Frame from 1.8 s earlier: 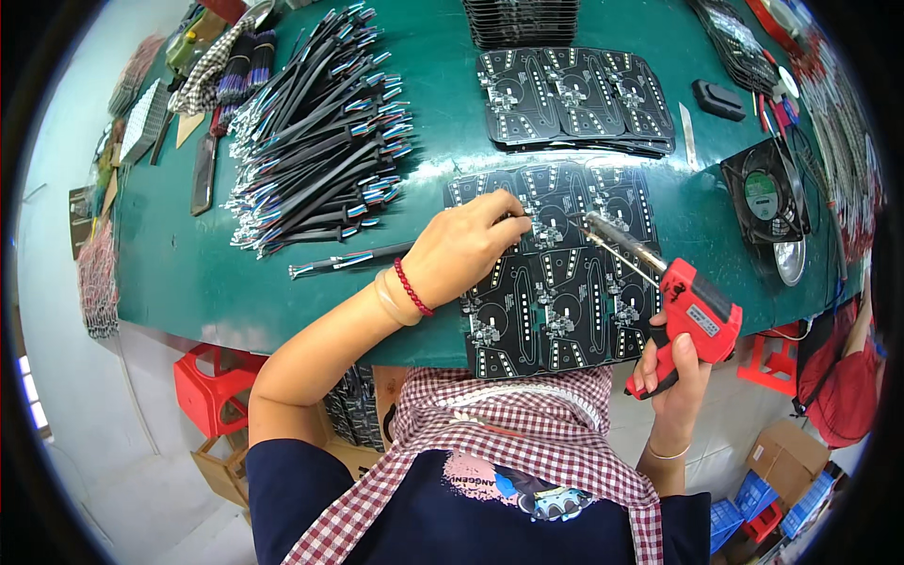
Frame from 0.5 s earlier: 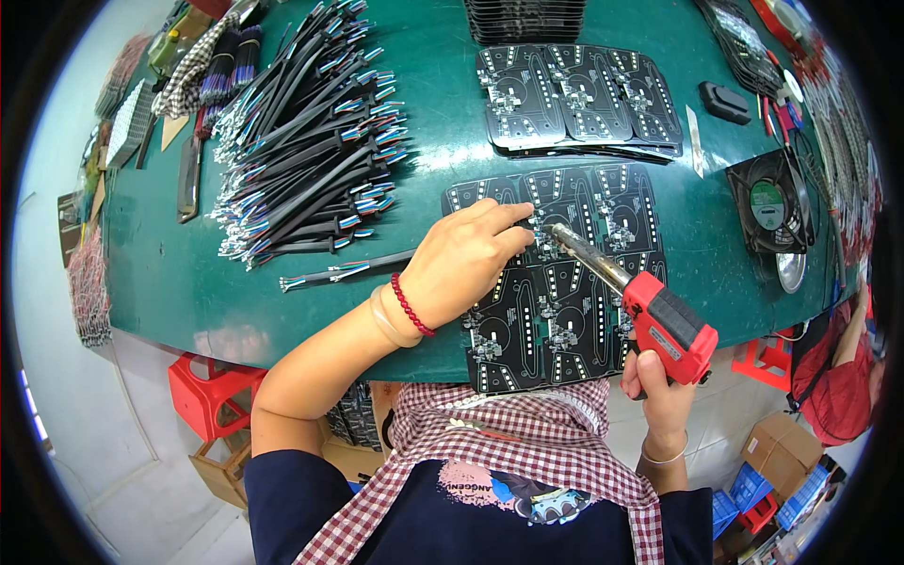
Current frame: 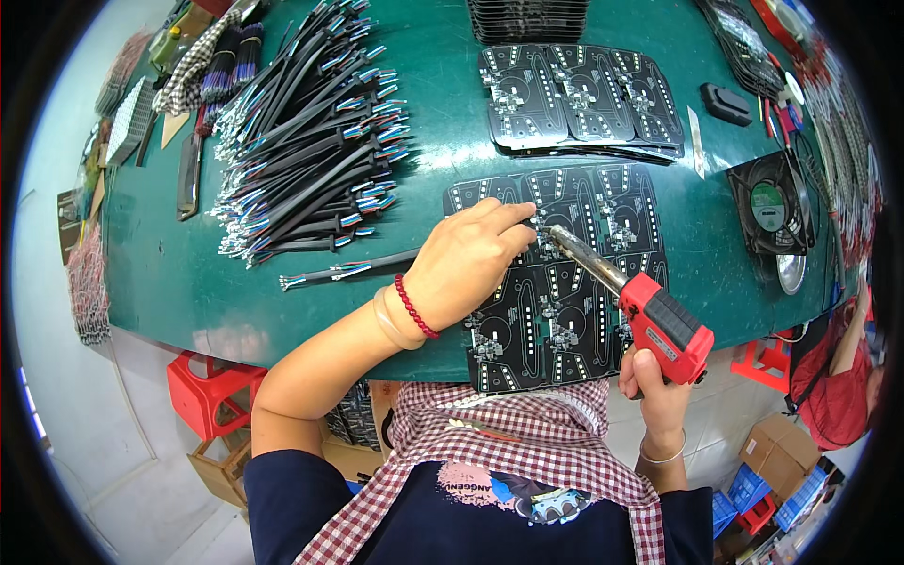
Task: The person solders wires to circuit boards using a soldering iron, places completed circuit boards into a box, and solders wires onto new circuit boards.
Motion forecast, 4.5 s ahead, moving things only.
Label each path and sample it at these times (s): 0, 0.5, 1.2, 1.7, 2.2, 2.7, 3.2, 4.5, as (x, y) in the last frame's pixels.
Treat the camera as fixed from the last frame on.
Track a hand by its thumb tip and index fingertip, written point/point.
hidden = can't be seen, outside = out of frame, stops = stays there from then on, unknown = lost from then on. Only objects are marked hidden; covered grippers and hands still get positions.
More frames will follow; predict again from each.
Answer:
red soldering gun: (650, 315) (659, 315) (657, 314) (658, 314) (662, 311) (669, 303) (675, 293) (735, 287)
black sleeved cable with colored wire ends: (405, 257) (406, 256) (407, 255) (407, 254) (407, 257) (406, 257) (406, 257) (383, 270)
left hand: (509, 249)/(526, 236) (509, 250)/(526, 238) (503, 249)/(527, 237) (504, 250)/(525, 239) (502, 254)/(523, 241) (504, 252)/(523, 243) (506, 254)/(523, 242) (384, 154)/(379, 131)
right hand: (641, 346)/(630, 364) (645, 350)/(638, 331) (643, 349)/(634, 336) (644, 350)/(637, 338) (650, 347)/(639, 334) (659, 339)/(649, 333) (671, 325)/(654, 316) (735, 313)/(705, 295)

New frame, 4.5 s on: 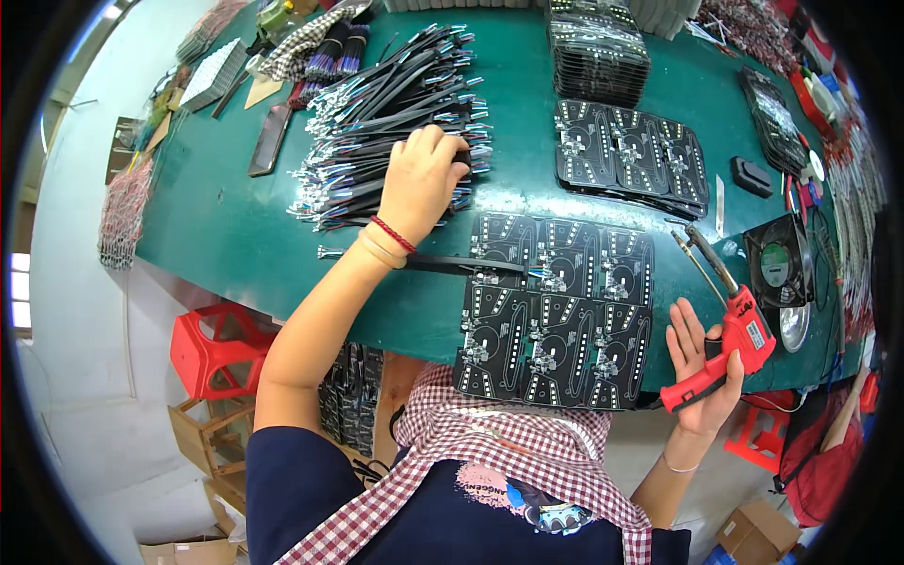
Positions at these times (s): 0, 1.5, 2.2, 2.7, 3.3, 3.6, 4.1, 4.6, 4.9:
red soldering gun: (739, 328) (724, 352) (690, 372) (672, 376) (689, 376) (678, 375) (684, 372) stops
left hand: (462, 167)/(464, 146) (512, 156)/(541, 147) (558, 291)/(590, 279) stops
right hand: (737, 351)/(712, 334) (712, 366)/(685, 377) (673, 398)/(664, 382) (655, 400)/(652, 385) (669, 401)/(663, 384) (657, 404)/(655, 391) (667, 397)/(661, 383) stops

